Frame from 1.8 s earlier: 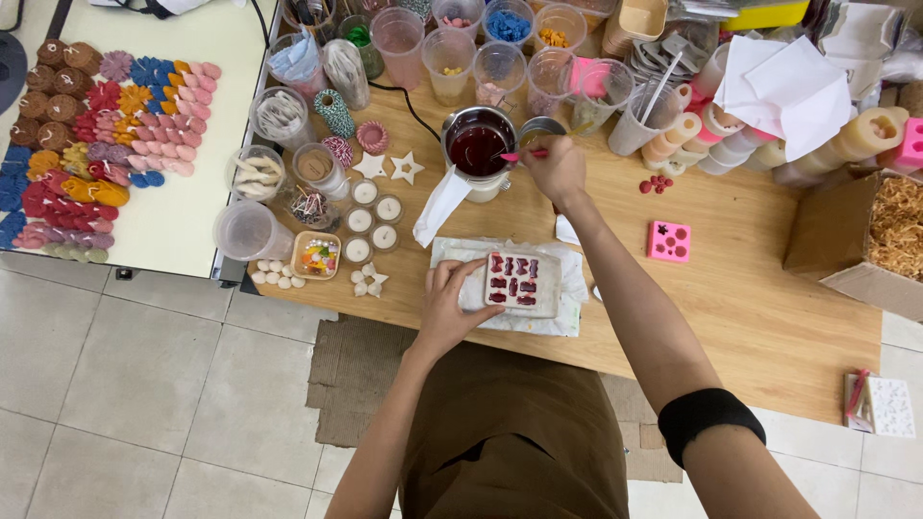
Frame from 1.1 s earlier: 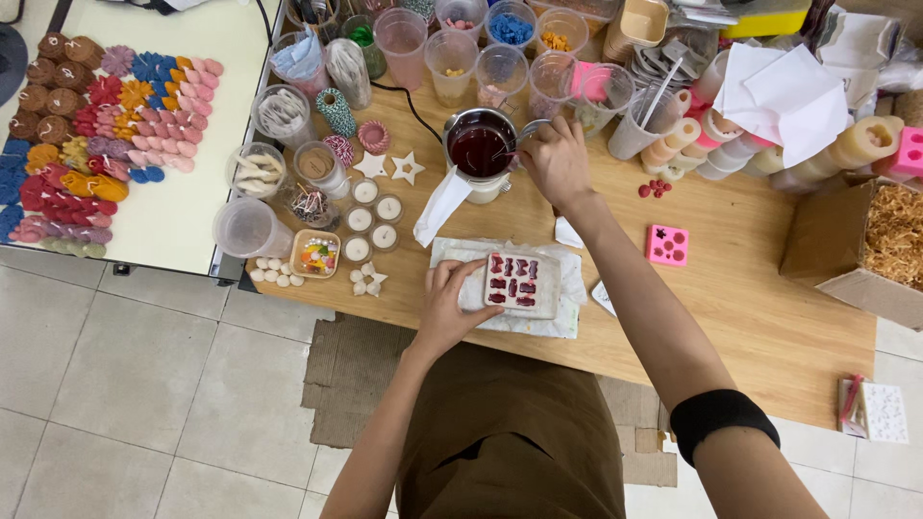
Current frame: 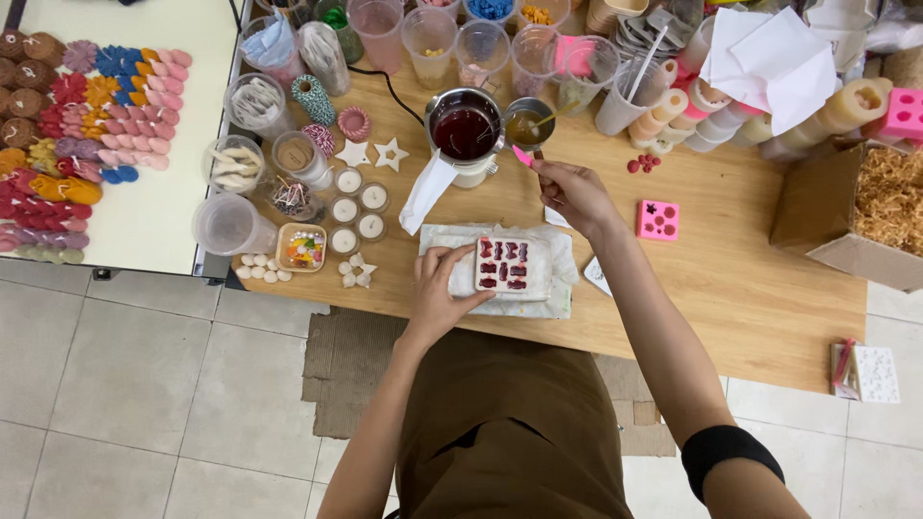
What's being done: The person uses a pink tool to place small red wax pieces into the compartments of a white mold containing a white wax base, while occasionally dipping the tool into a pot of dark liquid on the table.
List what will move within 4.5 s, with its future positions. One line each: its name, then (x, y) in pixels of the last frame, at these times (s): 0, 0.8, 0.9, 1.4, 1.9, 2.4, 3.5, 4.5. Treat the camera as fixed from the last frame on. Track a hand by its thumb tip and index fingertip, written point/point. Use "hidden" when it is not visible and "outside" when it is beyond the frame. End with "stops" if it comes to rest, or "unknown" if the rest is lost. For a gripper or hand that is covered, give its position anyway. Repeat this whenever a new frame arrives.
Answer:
pink sculpting tool: (535, 166) (547, 253) (547, 254) (544, 251) (517, 156) (506, 147) (512, 159) (506, 157)
right hand: (538, 164)/(534, 171) (548, 257)/(548, 251) (547, 257)/(547, 251) (550, 250)/(540, 255) (516, 161)/(515, 151) (513, 151)/(512, 143) (518, 155)/(523, 161) (512, 166)/(509, 158)

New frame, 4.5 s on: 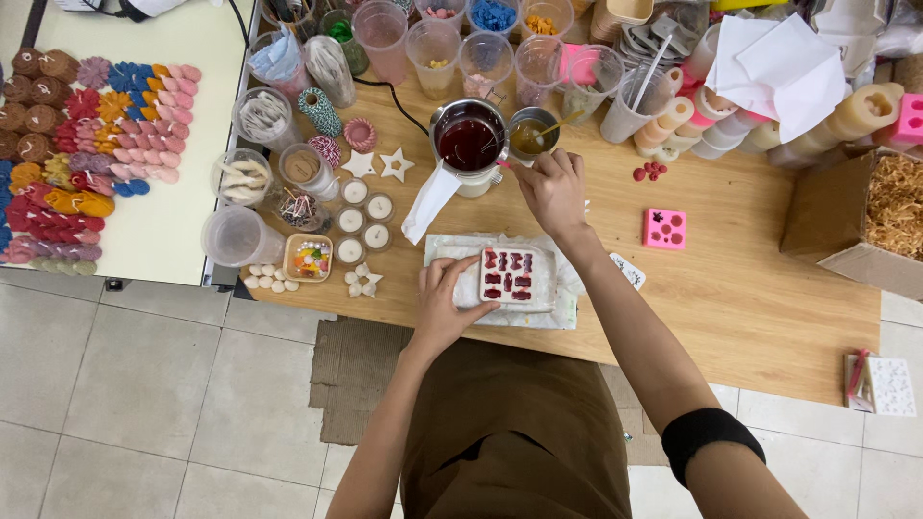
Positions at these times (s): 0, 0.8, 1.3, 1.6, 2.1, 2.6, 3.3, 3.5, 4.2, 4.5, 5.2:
pink sculpting tool: (511, 164) (515, 155) (567, 208) (550, 267) stops
right hand: (516, 174)/(513, 166) (520, 149)/(533, 148) (561, 207)/(563, 207) (551, 270)/(554, 266) (544, 273)/(549, 270) (544, 273)/(549, 271) (548, 271)/(552, 269) (547, 270)/(552, 269) (542, 273)/(548, 272) (547, 269)/(551, 267) (547, 268)/(554, 265)

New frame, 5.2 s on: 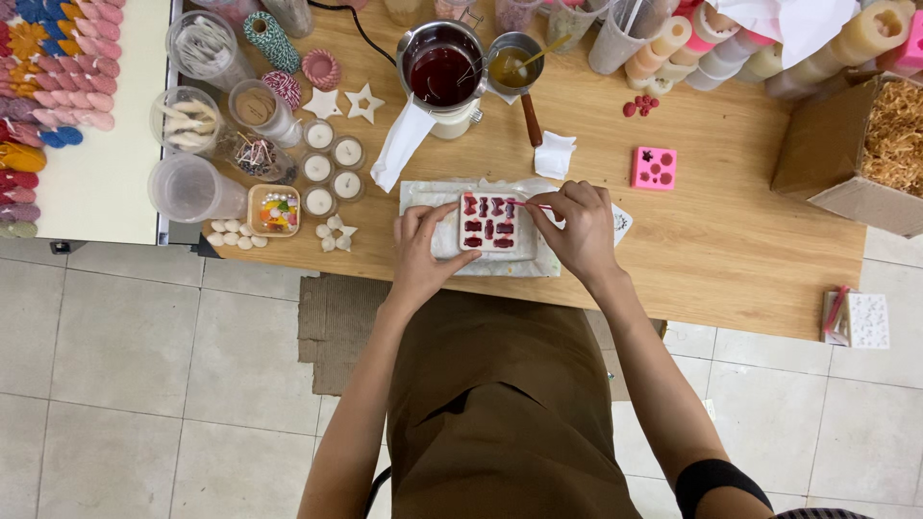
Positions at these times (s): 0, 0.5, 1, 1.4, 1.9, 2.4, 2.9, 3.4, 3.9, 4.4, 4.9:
pink sculpting tool: (532, 205) (532, 207) (530, 209) (529, 209) (531, 210) (532, 211) (510, 127) (477, 84) (482, 79) (516, 66) (555, 208)
right hand: (529, 207)/(537, 204) (529, 209)/(535, 205) (529, 211)/(532, 208) (529, 211)/(532, 208) (530, 214)/(533, 209) (534, 213)/(541, 209) (509, 130)/(508, 119) (476, 86)/(471, 80) (486, 85)/(487, 80) (514, 67)/(515, 61) (556, 210)/(555, 204)

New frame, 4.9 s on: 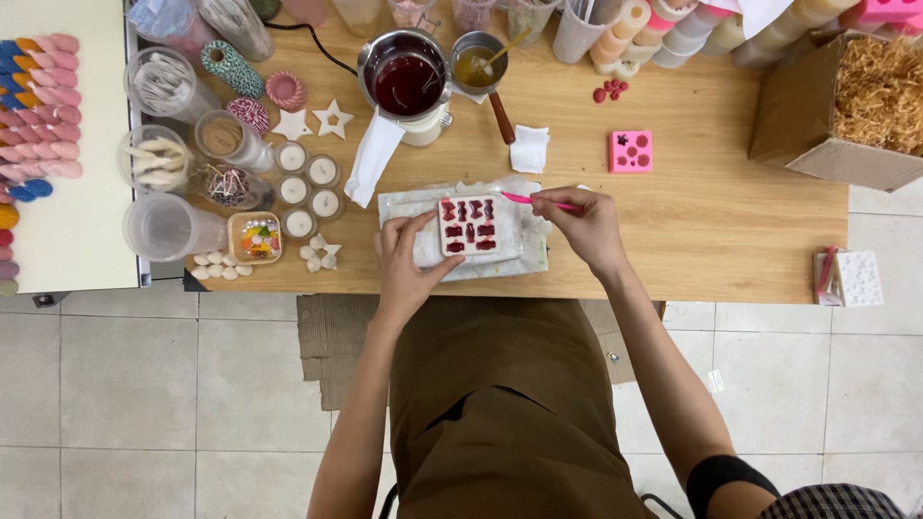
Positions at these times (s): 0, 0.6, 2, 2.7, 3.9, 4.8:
pink sculpting tool: (538, 203) (536, 228) (527, 236) (528, 236) (512, 216) (501, 224)
left hand: (462, 261)/(432, 215) (465, 262)/(435, 215) (460, 284)/(444, 208) (468, 279)/(440, 220) (488, 269)/(426, 237) (487, 270)/(429, 237)
right hand: (539, 204)/(537, 199) (533, 226)/(538, 225) (524, 233)/(523, 235) (526, 233)/(530, 236) (512, 214)/(510, 216) (493, 229)/(500, 228)

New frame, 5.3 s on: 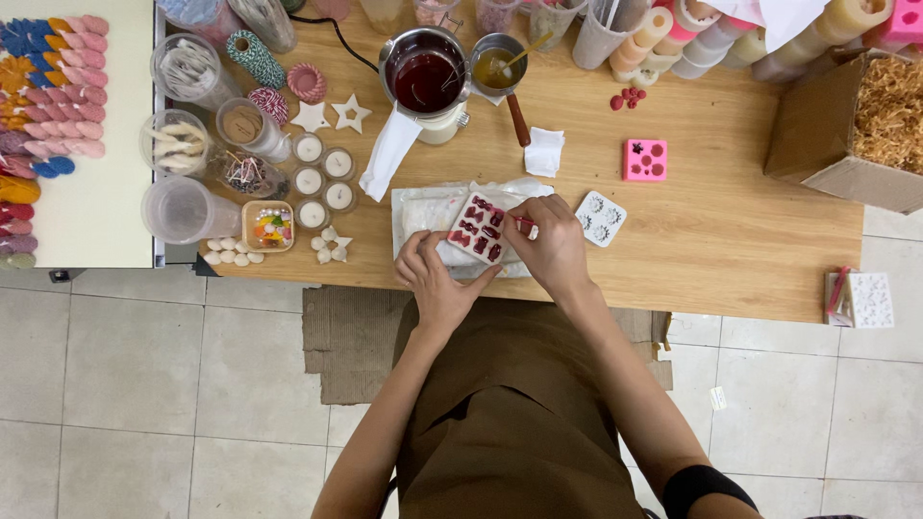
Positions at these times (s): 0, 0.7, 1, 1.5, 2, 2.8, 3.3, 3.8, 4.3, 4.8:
pink sculpting tool: (519, 221) (507, 109) (470, 76) (471, 83) (474, 80) (487, 86) (485, 78) (492, 51) (537, 202) (526, 206)
right hand: (508, 218)/(518, 217) (507, 108)/(506, 108) (469, 79)/(470, 72) (479, 89)/(474, 80) (479, 74)/(491, 83) (492, 76)/(507, 88) (494, 71)/(503, 83) (491, 52)/(498, 53) (539, 204)/(539, 195) (526, 206)/(527, 200)

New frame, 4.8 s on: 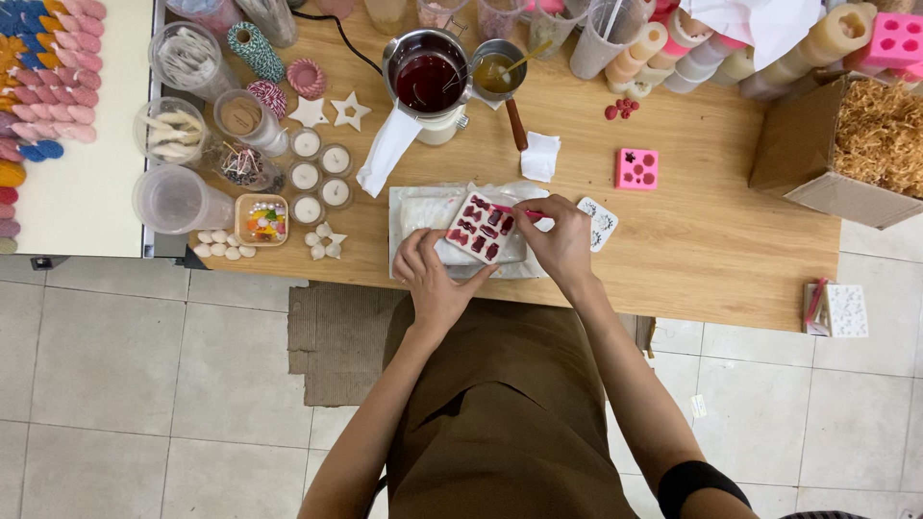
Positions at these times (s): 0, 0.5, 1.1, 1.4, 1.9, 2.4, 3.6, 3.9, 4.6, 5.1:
pink sculpting tool: (519, 212) (515, 212) (515, 216) (522, 209) (521, 208) (520, 215) (472, 91) (465, 89) (481, 91) (502, 97)
right hand: (519, 212)/(520, 206) (515, 213)/(517, 207) (512, 217)/(514, 211) (520, 210)/(524, 205) (520, 209)/(523, 204) (518, 216)/(521, 209) (480, 94)/(479, 83) (473, 97)/(467, 86) (492, 97)/(486, 87) (505, 98)/(501, 91)

